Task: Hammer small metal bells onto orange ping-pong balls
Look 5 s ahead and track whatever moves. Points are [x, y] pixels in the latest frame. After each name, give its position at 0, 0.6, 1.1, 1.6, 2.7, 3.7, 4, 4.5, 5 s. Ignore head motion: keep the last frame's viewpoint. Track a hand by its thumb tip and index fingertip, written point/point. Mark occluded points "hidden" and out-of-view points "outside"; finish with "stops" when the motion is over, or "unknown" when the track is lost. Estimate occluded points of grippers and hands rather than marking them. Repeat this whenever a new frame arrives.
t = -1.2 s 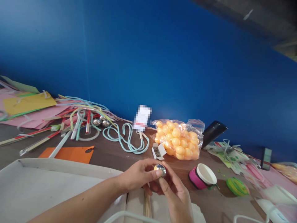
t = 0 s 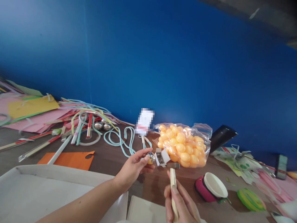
orange ping-pong ball with silver metal pieces: [150, 158] [153, 163] [153, 164] [154, 166] [152, 165] [154, 166] stops
small hammer with wooden handle: [174, 185] [173, 189] [172, 193] [172, 193] [168, 194] [170, 193] [170, 193] stops
left hand: [150, 156]/[152, 149] [153, 158]/[156, 157] [153, 160]/[156, 158] [154, 161]/[156, 162] [153, 160]/[155, 164] stops

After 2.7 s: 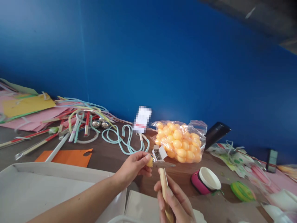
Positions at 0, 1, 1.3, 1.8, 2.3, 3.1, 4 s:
right hand: [167, 187]/[158, 178] [168, 187]/[161, 175] [169, 188]/[162, 174] [168, 188]/[161, 176] [168, 187]/[163, 174] stops

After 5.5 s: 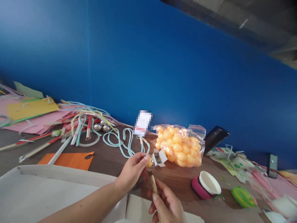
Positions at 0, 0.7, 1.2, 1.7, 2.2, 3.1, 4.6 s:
orange ping-pong ball with silver metal pieces: [149, 161] [149, 161] [153, 166] [160, 178] [162, 181] [177, 181] [167, 177]
small hammer with wooden handle: [155, 188] [151, 191] [152, 204] stops
left hand: [149, 156]/[151, 159] [149, 156]/[150, 158] [152, 159]/[156, 165] [159, 171]/[163, 172] [161, 170]/[161, 171] [164, 159]/[163, 162] [160, 172]/[161, 171]
right hand: [153, 189]/[153, 178] [148, 193]/[151, 180] [161, 186]/[161, 174] [166, 182]/[162, 170] [166, 181]/[160, 176] [181, 182]/[175, 175] [170, 179]/[170, 170]

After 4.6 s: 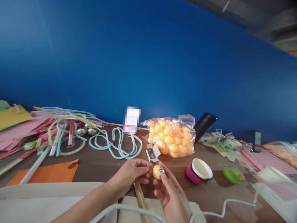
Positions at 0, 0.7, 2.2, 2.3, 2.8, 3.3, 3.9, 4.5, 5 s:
left hand: [151, 168]/[152, 167] [151, 164]/[152, 164] [154, 174]/[152, 176] [154, 175]/[152, 176] [154, 175]/[153, 177] [155, 176]/[153, 178] [157, 177]/[152, 179] [159, 177]/[152, 179] [154, 172]/[149, 174]

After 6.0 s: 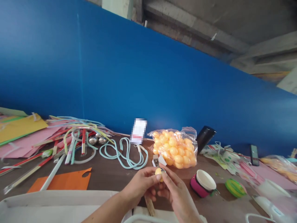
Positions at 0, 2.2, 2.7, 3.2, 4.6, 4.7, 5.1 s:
orange ping-pong ball with silver metal pieces: [159, 173] [143, 156] [145, 157] [151, 163] [156, 168] [157, 170] [158, 170]
small hammer with wooden handle: [149, 204] [149, 204] [170, 172] hidden [172, 190] [176, 192] [177, 192]
left hand: [162, 175]/[164, 174] [142, 155]/[143, 155] [145, 157]/[146, 153] [148, 162]/[152, 157] [154, 167]/[158, 168] [155, 167]/[158, 168] [156, 169]/[159, 165]

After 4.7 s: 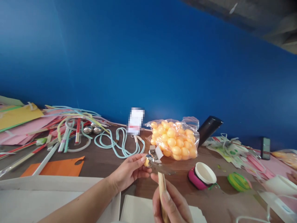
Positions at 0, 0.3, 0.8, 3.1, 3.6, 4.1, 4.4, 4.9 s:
left hand: [146, 158]/[151, 160] [147, 161]/[152, 156] [148, 164]/[152, 155] [149, 163]/[151, 156] stops

